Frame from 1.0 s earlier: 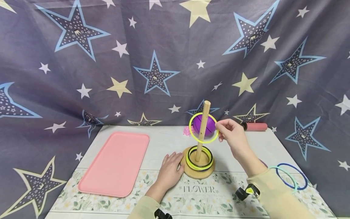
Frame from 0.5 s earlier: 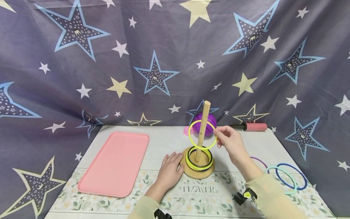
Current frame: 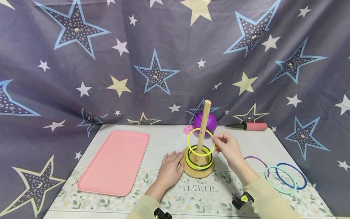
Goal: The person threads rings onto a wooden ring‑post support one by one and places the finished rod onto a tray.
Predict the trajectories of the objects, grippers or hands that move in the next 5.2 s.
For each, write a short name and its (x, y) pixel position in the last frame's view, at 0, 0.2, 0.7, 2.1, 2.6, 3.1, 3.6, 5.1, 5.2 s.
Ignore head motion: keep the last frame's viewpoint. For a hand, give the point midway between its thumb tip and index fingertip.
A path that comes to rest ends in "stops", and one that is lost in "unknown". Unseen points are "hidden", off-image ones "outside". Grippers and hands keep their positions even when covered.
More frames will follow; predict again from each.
yellow plastic ring: (201, 142) (201, 146) (200, 150) (200, 155) stops
right hand: (209, 138) (208, 141) (207, 146) (207, 150) (207, 150) (209, 147) (218, 146) (266, 160) (269, 161)

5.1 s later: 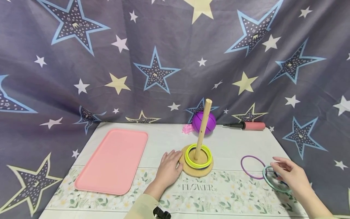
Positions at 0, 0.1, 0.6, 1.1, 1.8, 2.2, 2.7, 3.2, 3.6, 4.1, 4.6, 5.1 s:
mint green plastic ring: (278, 179) (278, 179) (278, 179) (277, 177) (274, 175) (274, 175) (273, 175) (272, 175) (271, 175) (270, 169) (271, 163) (269, 156)
right hand: (265, 159) (267, 160) (272, 166) (268, 164) (273, 162) (280, 166) (279, 169) (279, 170) (277, 168) (277, 163) (275, 157) (273, 151)

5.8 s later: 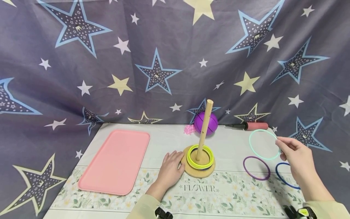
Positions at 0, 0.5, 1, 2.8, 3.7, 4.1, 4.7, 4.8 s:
mint green plastic ring: (265, 144) (258, 139) (253, 133) (235, 116) (223, 109) (217, 110) (211, 114) (211, 115)
right hand: (270, 139) (263, 133) (258, 126) (241, 108) (230, 102) (223, 103) (217, 108) (217, 109)

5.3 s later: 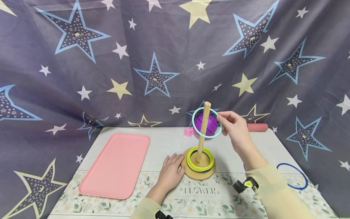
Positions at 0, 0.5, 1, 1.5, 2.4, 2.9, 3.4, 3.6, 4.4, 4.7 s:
mint green plastic ring: (207, 122) (205, 129) (205, 135) (203, 141) (201, 149) (201, 152) (201, 154) stops
right hand: (213, 116) (210, 122) (210, 128) (208, 135) (206, 142) (206, 145) (205, 146) stops

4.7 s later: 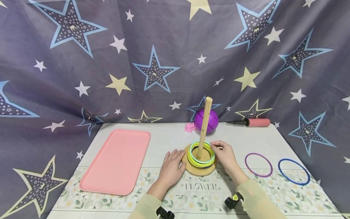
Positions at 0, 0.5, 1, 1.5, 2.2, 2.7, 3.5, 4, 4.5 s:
right hand: (207, 144) (207, 143) (212, 140) (225, 138) (244, 138) (256, 143) (265, 151) (267, 154) (267, 155)

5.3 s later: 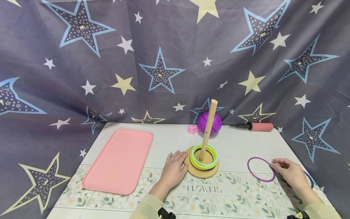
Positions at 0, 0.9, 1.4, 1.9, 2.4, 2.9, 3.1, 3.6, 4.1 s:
purple plastic ring: (261, 169) (261, 169) (262, 170) (263, 171) (263, 171) (263, 170) (264, 168) (264, 165) (262, 160)
right hand: (268, 161) (266, 162) (266, 163) (266, 164) (267, 163) (267, 161) (268, 159) (268, 157) (266, 151)

